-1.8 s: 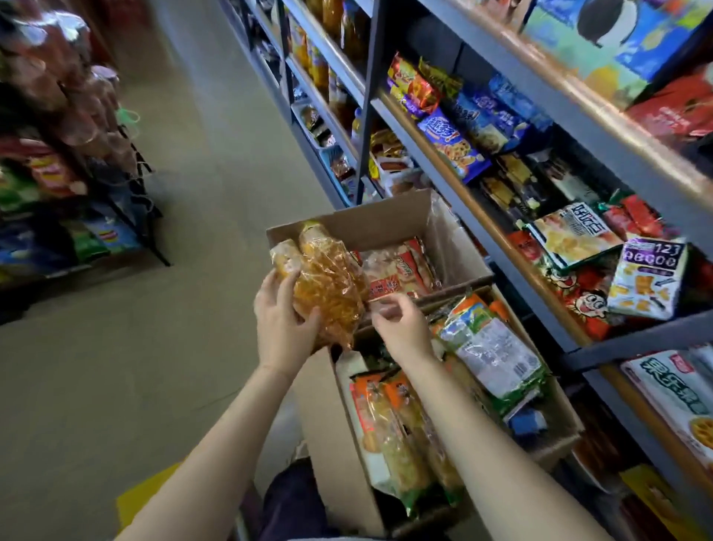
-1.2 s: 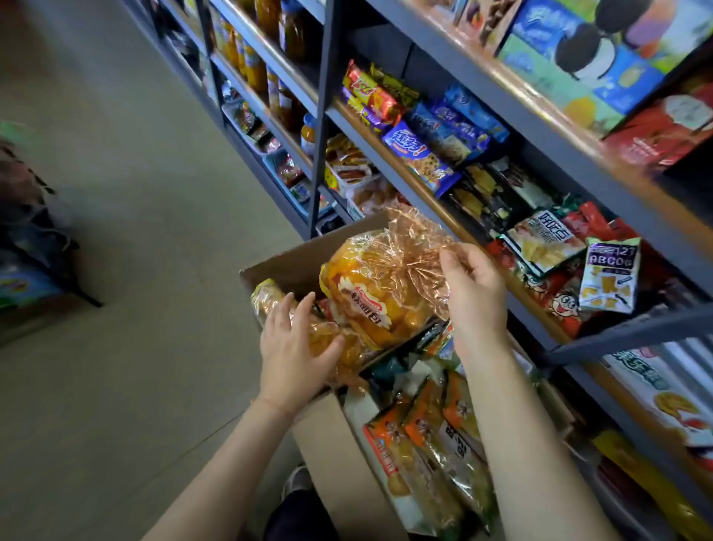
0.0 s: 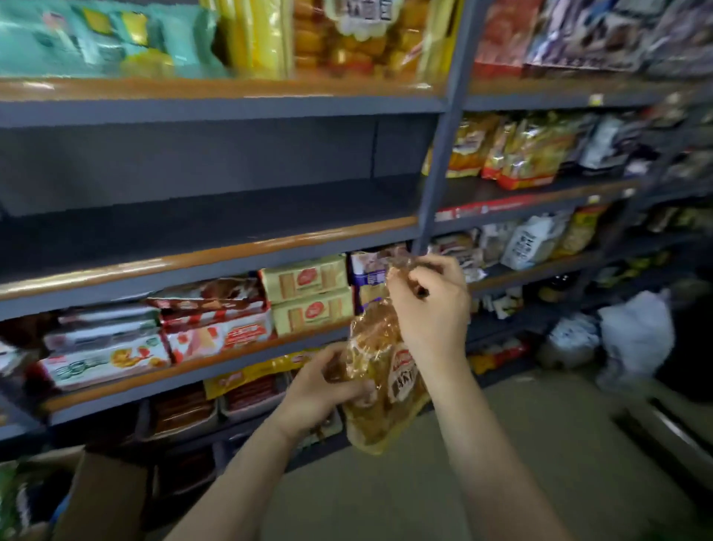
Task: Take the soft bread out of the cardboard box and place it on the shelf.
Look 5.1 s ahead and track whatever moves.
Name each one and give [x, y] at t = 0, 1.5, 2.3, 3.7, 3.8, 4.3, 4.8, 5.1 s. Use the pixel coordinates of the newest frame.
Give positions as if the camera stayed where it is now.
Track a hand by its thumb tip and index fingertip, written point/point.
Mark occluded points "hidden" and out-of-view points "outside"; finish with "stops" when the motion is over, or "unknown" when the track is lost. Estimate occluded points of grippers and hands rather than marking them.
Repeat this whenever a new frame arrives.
yellow bag of soft bread: [384, 374] [520, 195] [475, 156] hidden hidden hidden hidden hidden
left hand: [376, 388]/[364, 353] [525, 194]/[498, 197] [474, 170]/[455, 161] [150, 477]/[170, 477] outside outside outside outside
right hand: [394, 273]/[397, 281] [562, 176]/[541, 194] [493, 172]/[492, 154] [230, 400]/[225, 417] [149, 446]/[142, 467] outside outside outside

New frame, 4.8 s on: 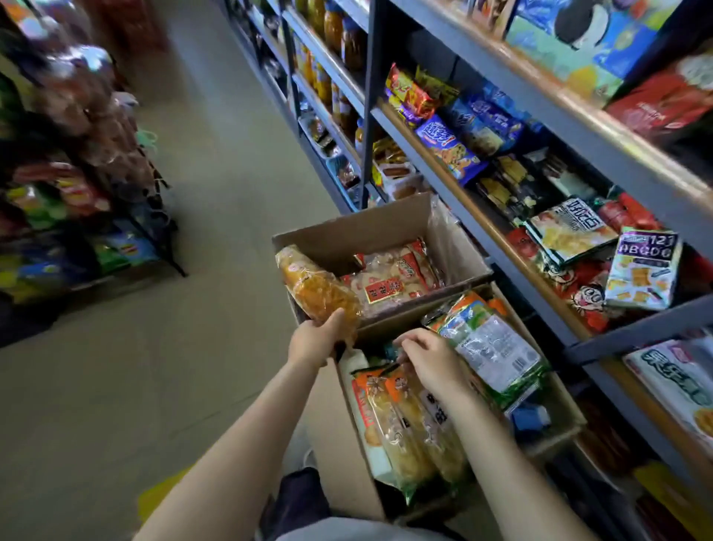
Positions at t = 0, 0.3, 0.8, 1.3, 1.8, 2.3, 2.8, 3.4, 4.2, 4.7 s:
yellow bag of soft bread: [319, 291] [313, 267] [389, 286] [593, 502] outside hidden hidden hidden hidden hidden
left hand: [340, 306]/[339, 329] [321, 274]/[327, 277] [376, 197]/[400, 223] [639, 382]/[621, 383] outside unknown
right hand: [407, 340]/[393, 344] [392, 326]/[378, 327] [391, 316]/[480, 238] outside unknown

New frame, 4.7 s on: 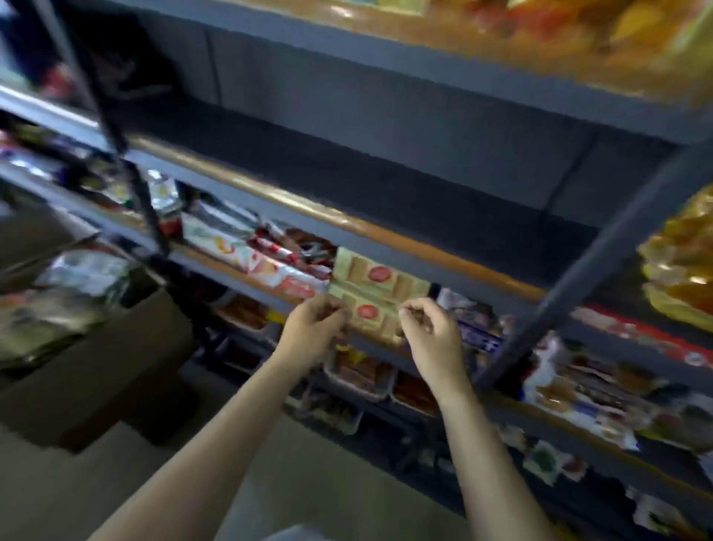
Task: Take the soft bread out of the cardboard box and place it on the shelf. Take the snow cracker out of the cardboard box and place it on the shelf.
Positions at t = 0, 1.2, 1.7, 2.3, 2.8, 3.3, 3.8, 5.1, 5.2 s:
red and clear snow cracker packet: outside outside outside outside outside [127, 210] [358, 307] [649, 224] [634, 219]
left hand: [344, 316]/[346, 323] outside outside outside outside [58, 206]/[91, 198] [312, 296]/[332, 267] [686, 242]/[627, 199] [675, 230]/[608, 200]
right hand: [400, 310]/[395, 315] [20, 279]/[25, 277] outside/[1, 252] outside outside [120, 219]/[157, 228] [341, 317]/[393, 328] [668, 253]/[666, 240] [644, 245]/[643, 232]

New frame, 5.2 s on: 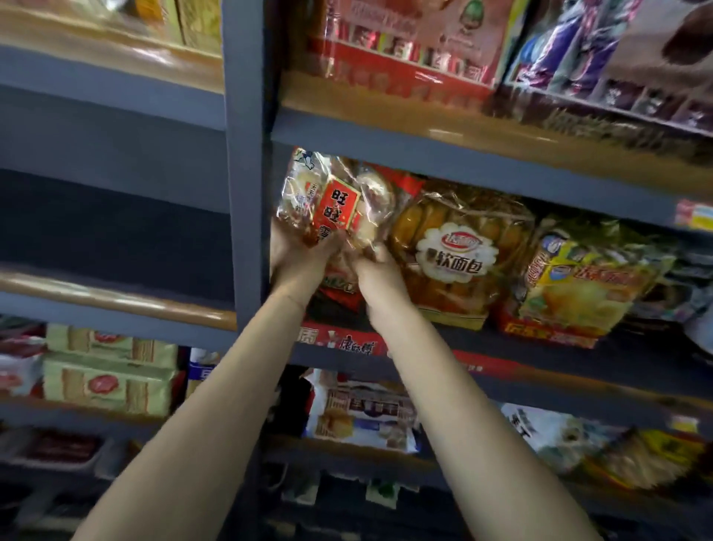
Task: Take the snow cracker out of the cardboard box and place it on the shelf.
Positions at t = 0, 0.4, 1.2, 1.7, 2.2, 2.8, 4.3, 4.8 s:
red and clear snow cracker packet: [340, 221] [341, 207] [331, 202] [336, 197] [358, 201] [343, 200] [358, 202] [352, 215]
left hand: [345, 225]/[295, 203] [346, 212]/[280, 183] [346, 223]/[293, 222] [337, 204]/[268, 201] [363, 225]/[311, 207] [350, 221]/[310, 203] [343, 204]/[320, 203] [330, 299]/[348, 316]
right hand: [342, 245]/[355, 233] [353, 216]/[344, 210] [352, 233]/[374, 221] [348, 194]/[379, 202] [369, 207]/[401, 207] [368, 216]/[386, 199] [367, 195]/[393, 211] [381, 266]/[367, 266]

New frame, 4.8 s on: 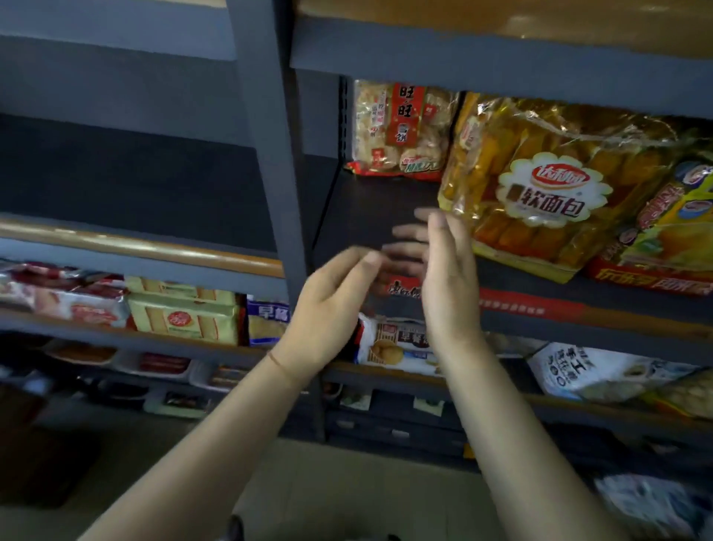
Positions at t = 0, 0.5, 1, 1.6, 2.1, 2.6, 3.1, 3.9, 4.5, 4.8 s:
red and clear snow cracker packet: hidden hidden outside outside outside outside outside outside [397, 301] [442, 204]
left hand: [371, 253]/[392, 269] outside outside outside outside outside outside outside [355, 311]/[379, 282] [426, 215]/[385, 178]
right hand: [429, 214]/[411, 212] outside outside outside outside outside outside outside/[94, 326] [404, 312]/[475, 324] [441, 227]/[492, 211]

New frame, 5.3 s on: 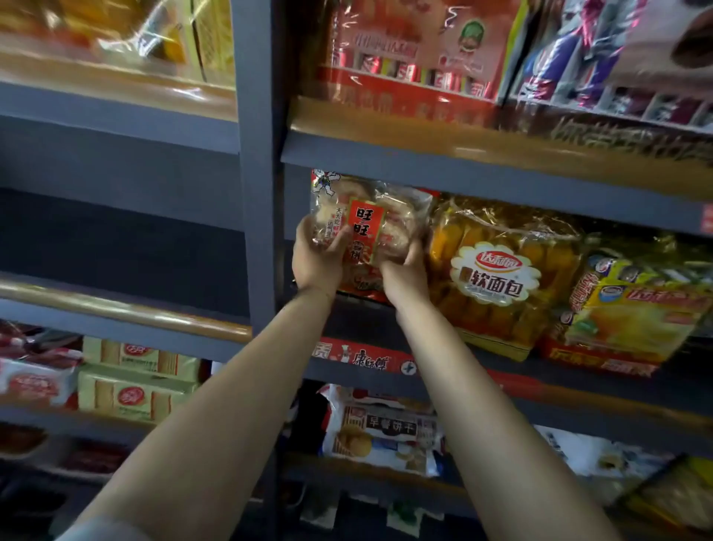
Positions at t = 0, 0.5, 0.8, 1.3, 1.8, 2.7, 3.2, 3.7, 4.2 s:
red and clear snow cracker packet: [365, 234] [367, 233] [368, 229] [371, 226] [380, 223] stops
left hand: [351, 223]/[317, 215] [349, 222]/[327, 221] [355, 229]/[321, 225] [367, 240]/[329, 231] [251, 365]/[266, 382] outside outside outside outside
right hand: [379, 246]/[412, 228] [390, 246]/[418, 226] [373, 237]/[407, 225] [378, 227]/[413, 230] [319, 357]/[303, 362] outside outside outside outside

